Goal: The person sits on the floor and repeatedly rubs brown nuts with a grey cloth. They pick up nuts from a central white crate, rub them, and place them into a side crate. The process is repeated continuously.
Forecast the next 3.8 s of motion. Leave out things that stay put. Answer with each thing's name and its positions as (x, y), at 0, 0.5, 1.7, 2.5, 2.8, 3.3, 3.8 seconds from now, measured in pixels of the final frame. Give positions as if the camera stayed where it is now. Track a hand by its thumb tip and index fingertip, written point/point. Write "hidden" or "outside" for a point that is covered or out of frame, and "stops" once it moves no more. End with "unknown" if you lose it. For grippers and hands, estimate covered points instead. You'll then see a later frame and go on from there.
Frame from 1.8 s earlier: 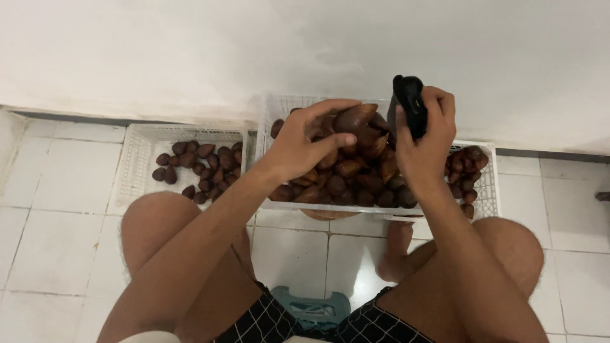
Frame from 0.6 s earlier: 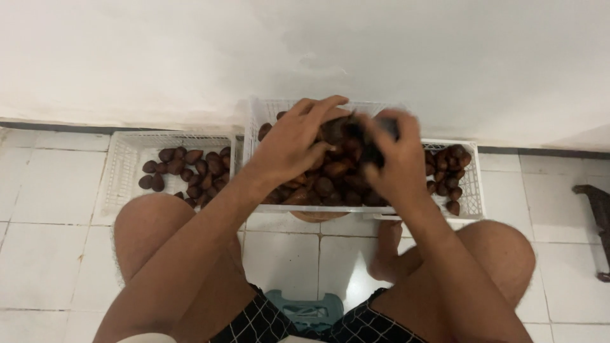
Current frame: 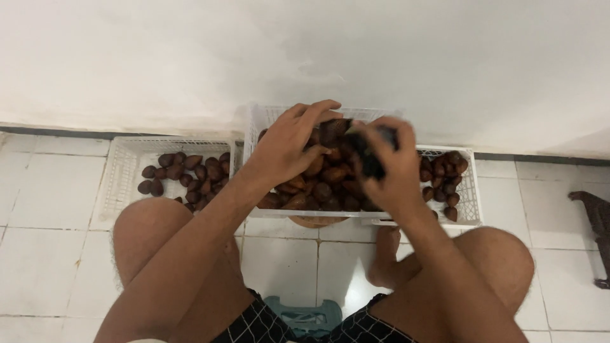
grey cloth with black and yellow trim: (371, 149) (357, 146) (348, 156) (367, 141) (364, 142) (361, 160) (358, 150)
brown pointed salak fruit: (334, 131) (328, 134) (318, 140) (331, 138) (327, 142) (328, 134) (329, 128)
left hand: (323, 147)/(338, 104) (322, 150)/(340, 110) (327, 154)/(343, 122) (340, 158)/(339, 122) (334, 158)/(340, 125) (339, 161)/(338, 120) (332, 118)/(344, 112)
right hand: (356, 155)/(355, 122) (349, 166)/(339, 137) (330, 173)/(328, 144) (358, 140)/(360, 117) (359, 146)/(349, 121) (342, 173)/(342, 146) (347, 149)/(350, 122)

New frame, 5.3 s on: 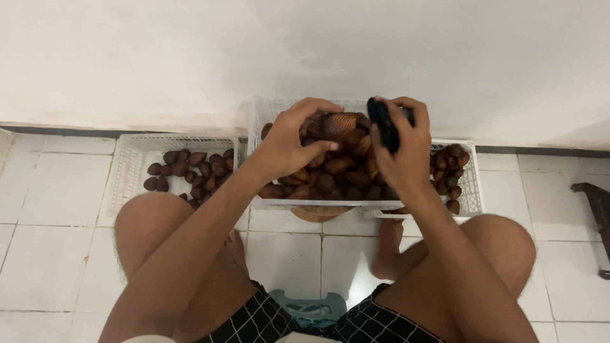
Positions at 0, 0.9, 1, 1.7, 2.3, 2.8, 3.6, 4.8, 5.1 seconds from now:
grey cloth with black and yellow trim: (386, 123) (356, 146) (363, 136) (361, 143) (371, 147) (370, 136) (357, 156) (377, 139) (389, 136)
brown pointed salak fruit: (338, 126) (323, 129) (330, 132) (327, 134) (324, 135) (323, 137) (329, 137) (328, 134) (341, 137)
left hand: (338, 144)/(342, 108) (335, 150)/(338, 110) (338, 150)/(340, 112) (332, 153)/(340, 117) (336, 156)/(336, 120) (343, 170)/(341, 135) (334, 160)/(335, 128) (338, 154)/(322, 127) (347, 146)/(337, 150)
right hand: (377, 124)/(378, 97) (334, 160)/(336, 129) (349, 135)/(355, 114) (345, 151)/(346, 125) (354, 151)/(356, 121) (358, 135)/(353, 115) (342, 165)/(335, 143) (360, 143)/(361, 114) (374, 136)/(377, 107)

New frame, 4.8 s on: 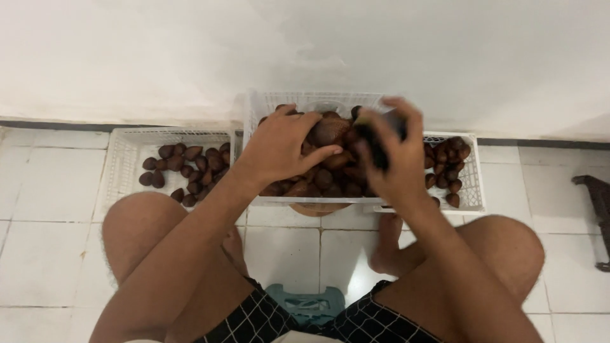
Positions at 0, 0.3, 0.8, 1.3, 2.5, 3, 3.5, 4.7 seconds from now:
grey cloth with black and yellow trim: (380, 136) (393, 133) (382, 133) (390, 123) (306, 153) (327, 152) (313, 145) (319, 144)
brown pointed salak fruit: (329, 131) (342, 134) (342, 129) (343, 131) (344, 138) (355, 136) (356, 141) (349, 140)
left hand: (339, 152)/(322, 123) (348, 144)/(338, 147) (341, 116)/(361, 143) (329, 116)/(354, 149) (311, 160)/(291, 134) (326, 154)/(316, 132) (317, 152)/(300, 131) (320, 146)/(309, 127)
right hand: (362, 140)/(364, 110) (377, 133)/(381, 103) (371, 131)/(373, 110) (387, 121)/(419, 77) (332, 153)/(354, 122) (348, 147)/(374, 124) (348, 152)/(361, 134) (346, 156)/(357, 132)

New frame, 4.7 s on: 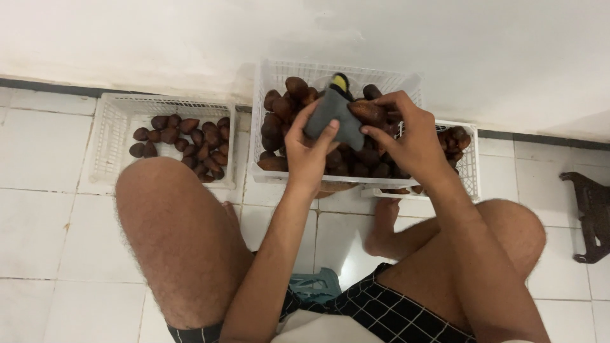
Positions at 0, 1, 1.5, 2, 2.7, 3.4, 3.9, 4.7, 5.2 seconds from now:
grey cloth with black and yellow trim: (335, 116) (347, 131) (352, 143) (370, 134) (376, 113) (368, 122) (386, 119) (370, 144) (390, 120)
brown pointed salak fruit: (368, 113) (364, 118) (356, 115) (348, 113) (351, 123) (342, 129) (339, 126) (339, 136) (351, 117)
left hand: (338, 119)/(325, 99) (352, 130)/(346, 102) (356, 132)/(342, 103) (346, 121)/(341, 95) (357, 143)/(347, 103) (356, 142)/(348, 104) (359, 145)/(342, 103) (353, 144)/(355, 115) (353, 124)/(338, 92)
right hand: (363, 131)/(377, 106) (375, 121)/(371, 108) (352, 119)/(362, 92) (349, 141)/(361, 111) (381, 128)/(370, 89) (365, 136)/(354, 105) (385, 139)/(369, 103) (365, 147)/(352, 138) (388, 129)/(383, 98)

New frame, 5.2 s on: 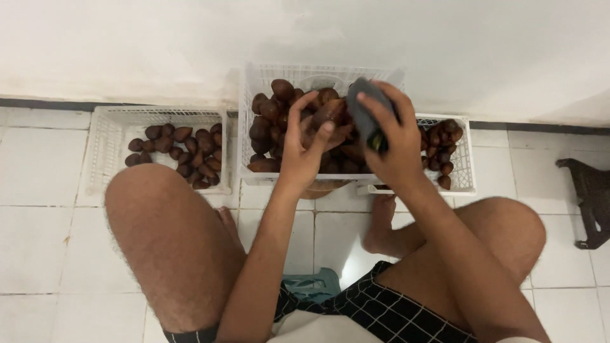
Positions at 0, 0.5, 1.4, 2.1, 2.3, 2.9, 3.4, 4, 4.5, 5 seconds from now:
grey cloth with black and yellow trim: (369, 114) (360, 108) (370, 100) (361, 118) (385, 91) (372, 92) (357, 96) (351, 88) (287, 114) (297, 130)
brown pointed salak fruit: (330, 113) (327, 120) (326, 112) (331, 113) (344, 89) (331, 94) (325, 88) (312, 99) (246, 115) (172, 175)
left hand: (331, 120)/(316, 90) (312, 113)/(341, 133) (325, 122)/(326, 99) (332, 129)/(330, 92) (339, 111)/(357, 74) (336, 113)/(337, 72) (341, 110)/(335, 70) (315, 116)/(319, 77) (256, 126)/(259, 97) (186, 173)/(173, 182)
right hand: (369, 124)/(359, 92) (359, 125)/(345, 91) (367, 111)/(355, 77) (359, 128)/(342, 103) (371, 108)/(372, 69) (364, 108)/(360, 66) (352, 111)/(350, 66) (341, 103)/(338, 65) (287, 124)/(265, 98) (307, 146)/(284, 120)

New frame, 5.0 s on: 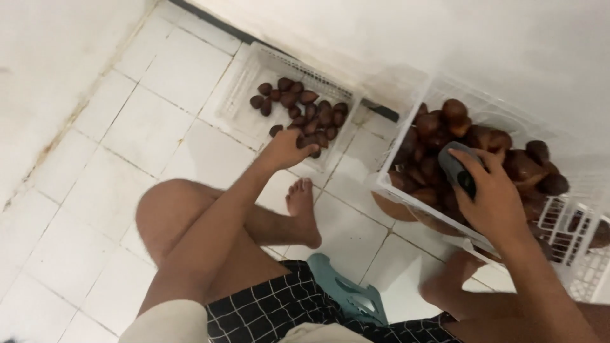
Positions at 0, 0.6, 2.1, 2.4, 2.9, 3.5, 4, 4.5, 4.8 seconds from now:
grey cloth with black and yellow trim: (459, 167) (471, 171) (564, 179) (573, 171) (566, 173) (582, 173) (587, 180) (573, 174) (588, 174)
brown pointed salak fruit: hidden hidden (492, 175) (545, 166) (558, 167) (561, 160) (554, 163) (567, 160) (566, 163)
left hand: (318, 147)/(301, 148) (315, 134)/(309, 156) (493, 191)/(503, 160) (548, 192)/(556, 148) (553, 192)/(576, 152) (565, 189)/(569, 145) (556, 191)/(578, 158) (567, 188)/(579, 150) (567, 189)/(577, 151)
right hand: (459, 187)/(452, 150) (469, 191)/(463, 154) (523, 205)/(575, 157) (539, 192)/(586, 150) (536, 192)/(581, 147) (557, 197)/(594, 157) (561, 201)/(596, 161) (555, 200)/(580, 153) (569, 198)/(593, 152)

